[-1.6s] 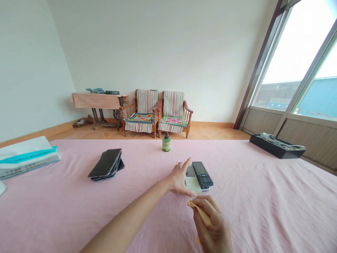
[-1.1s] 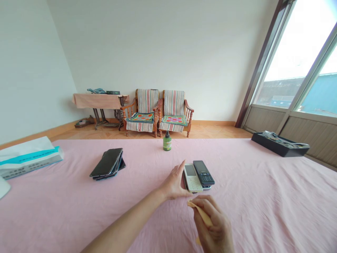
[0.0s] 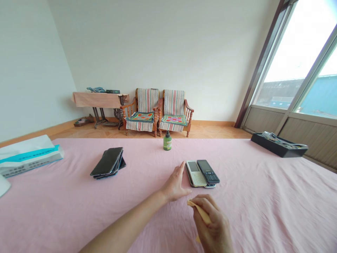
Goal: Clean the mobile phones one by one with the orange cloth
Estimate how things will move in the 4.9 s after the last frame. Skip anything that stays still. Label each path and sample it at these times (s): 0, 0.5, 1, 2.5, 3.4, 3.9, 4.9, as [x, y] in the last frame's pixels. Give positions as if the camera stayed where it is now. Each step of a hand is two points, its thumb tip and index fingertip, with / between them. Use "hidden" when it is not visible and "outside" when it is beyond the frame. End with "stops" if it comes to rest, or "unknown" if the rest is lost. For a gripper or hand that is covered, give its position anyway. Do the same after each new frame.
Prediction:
orange cloth: [201, 212] [190, 217] [168, 203] [173, 207] [182, 196] [173, 207] [173, 190]
black smartphone: [107, 161] [107, 161] [107, 161] [107, 163] [155, 208] [158, 211] [158, 211]
left hand: [192, 193]/[187, 161] [147, 201]/[154, 188] [128, 194]/[133, 191] [107, 178]/[93, 154] [149, 252]/[153, 189] [150, 244]/[156, 196] [150, 247]/[157, 197]
right hand: [195, 206]/[190, 207] [184, 212]/[180, 217] [165, 199]/[159, 205] [168, 204]/[163, 210] [177, 192]/[173, 194] [166, 204]/[163, 210] [170, 186]/[165, 191]

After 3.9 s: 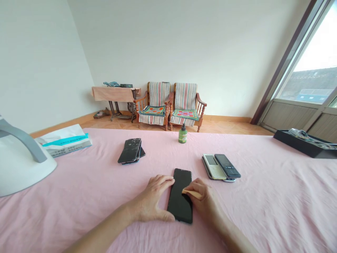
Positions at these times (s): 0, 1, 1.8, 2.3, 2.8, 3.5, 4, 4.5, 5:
orange cloth: [193, 194] [193, 179] [184, 192] [183, 182] [180, 181] [178, 174] [179, 178] [185, 173] [183, 172]
left hand: [176, 222]/[177, 183] [177, 224]/[178, 183] [178, 222]/[177, 182] [178, 224]/[176, 185] [178, 225]/[176, 185] [181, 223]/[178, 187] stops
right hand: [187, 190]/[183, 195] [189, 175]/[185, 179] [180, 186]/[175, 192] [180, 178]/[175, 182] [176, 178]/[173, 184] [178, 172]/[173, 177] [178, 175]/[173, 180] [185, 170]/[182, 174] [183, 170]/[181, 173]

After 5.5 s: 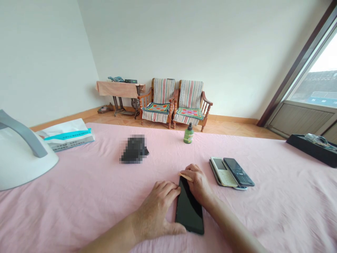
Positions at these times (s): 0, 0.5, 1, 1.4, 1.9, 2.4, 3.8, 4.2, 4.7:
orange cloth: [186, 177] [186, 177] [197, 182] [200, 177] [194, 176] [198, 191] [191, 201] [183, 202] [184, 209]
black smartphone: [190, 202] [190, 203] [189, 203] [190, 202] [189, 197] [189, 197] [187, 197] stops
left hand: [192, 236]/[185, 194] [191, 237]/[185, 193] [190, 238]/[185, 193] [193, 243]/[185, 193] [186, 233]/[183, 191] [186, 233]/[183, 192] [185, 238]/[183, 192] [183, 231]/[182, 191] [181, 230]/[181, 191]
right hand: [186, 175]/[179, 179] [186, 175]/[179, 178] [197, 180]/[192, 186] [199, 174]/[194, 180] [194, 174]/[189, 178] [198, 187]/[197, 197] [190, 198]/[184, 209] [183, 201]/[176, 210] [184, 205]/[176, 217]

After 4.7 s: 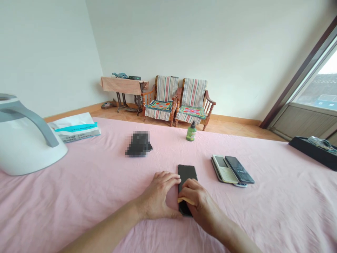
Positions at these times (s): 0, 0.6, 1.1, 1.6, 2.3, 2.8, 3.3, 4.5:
orange cloth: [185, 200] [191, 204] [207, 219] [198, 226] [217, 222] [196, 174] [199, 194] [196, 183]
left hand: [182, 219]/[183, 184] [182, 219]/[184, 183] [183, 213]/[184, 185] [183, 206]/[183, 185] [185, 209]/[184, 185] [192, 221]/[185, 186] [190, 220]/[185, 184] [188, 224]/[184, 191]
right hand: [186, 197]/[178, 206] [190, 201]/[181, 211] [202, 216]/[195, 224] [197, 216]/[194, 234] [210, 216]/[209, 228] [191, 173]/[189, 177] [195, 191]/[190, 196] [193, 183]/[190, 184]

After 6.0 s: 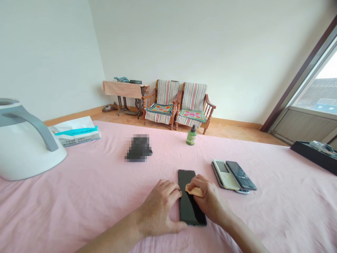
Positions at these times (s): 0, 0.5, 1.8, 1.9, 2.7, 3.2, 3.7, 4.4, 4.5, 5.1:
orange cloth: [195, 190] [192, 186] [186, 175] [187, 185] [208, 194] [211, 193] [213, 199] [201, 181] [200, 175] [194, 172]
black smartphone: [191, 197] [190, 196] [190, 195] [190, 196] [191, 194] [191, 194] [191, 193] [178, 176] [177, 175] [181, 177]
left hand: [185, 231]/[185, 199] [183, 229]/[184, 197] [186, 231]/[183, 200] [185, 231]/[183, 201] [190, 233]/[185, 199] [184, 221]/[187, 201] [184, 220]/[187, 201] [170, 191]/[173, 193] [170, 190]/[172, 194] [172, 192]/[176, 195]
right hand: [195, 189]/[189, 192] [190, 184]/[185, 187] [186, 176]/[180, 177] [187, 186]/[180, 188] [207, 195]/[201, 195] [205, 192]/[202, 193] [204, 189]/[204, 192] [193, 172]/[192, 174] [193, 167]/[192, 168] [190, 169]/[185, 168]

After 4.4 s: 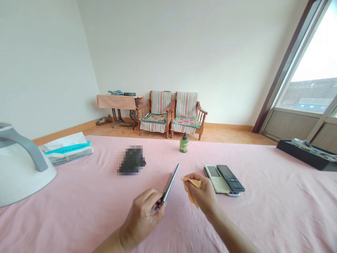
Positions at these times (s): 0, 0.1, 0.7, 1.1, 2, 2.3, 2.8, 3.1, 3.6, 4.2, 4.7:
orange cloth: [192, 188] [191, 182] [185, 179] [177, 195] [180, 190] [173, 190] [173, 185] [173, 183] [174, 180] [183, 178] [185, 180]
left hand: [161, 201]/[165, 203] [161, 200]/[164, 204] [164, 202]/[168, 205] [163, 202]/[166, 205] [162, 199]/[165, 202] [163, 200]/[164, 204] [162, 199]/[163, 207] [162, 199]/[165, 203] [162, 198]/[165, 202] [159, 198]/[161, 204] [159, 194]/[157, 201]
right hand: [183, 179]/[183, 182] [184, 175]/[183, 176] [181, 177]/[176, 176] [174, 194]/[167, 194] [177, 184]/[176, 179] [172, 194]/[162, 191] [173, 199]/[162, 190] [177, 190]/[167, 183] [178, 184]/[169, 180] [185, 171]/[180, 167] [185, 173]/[180, 171]

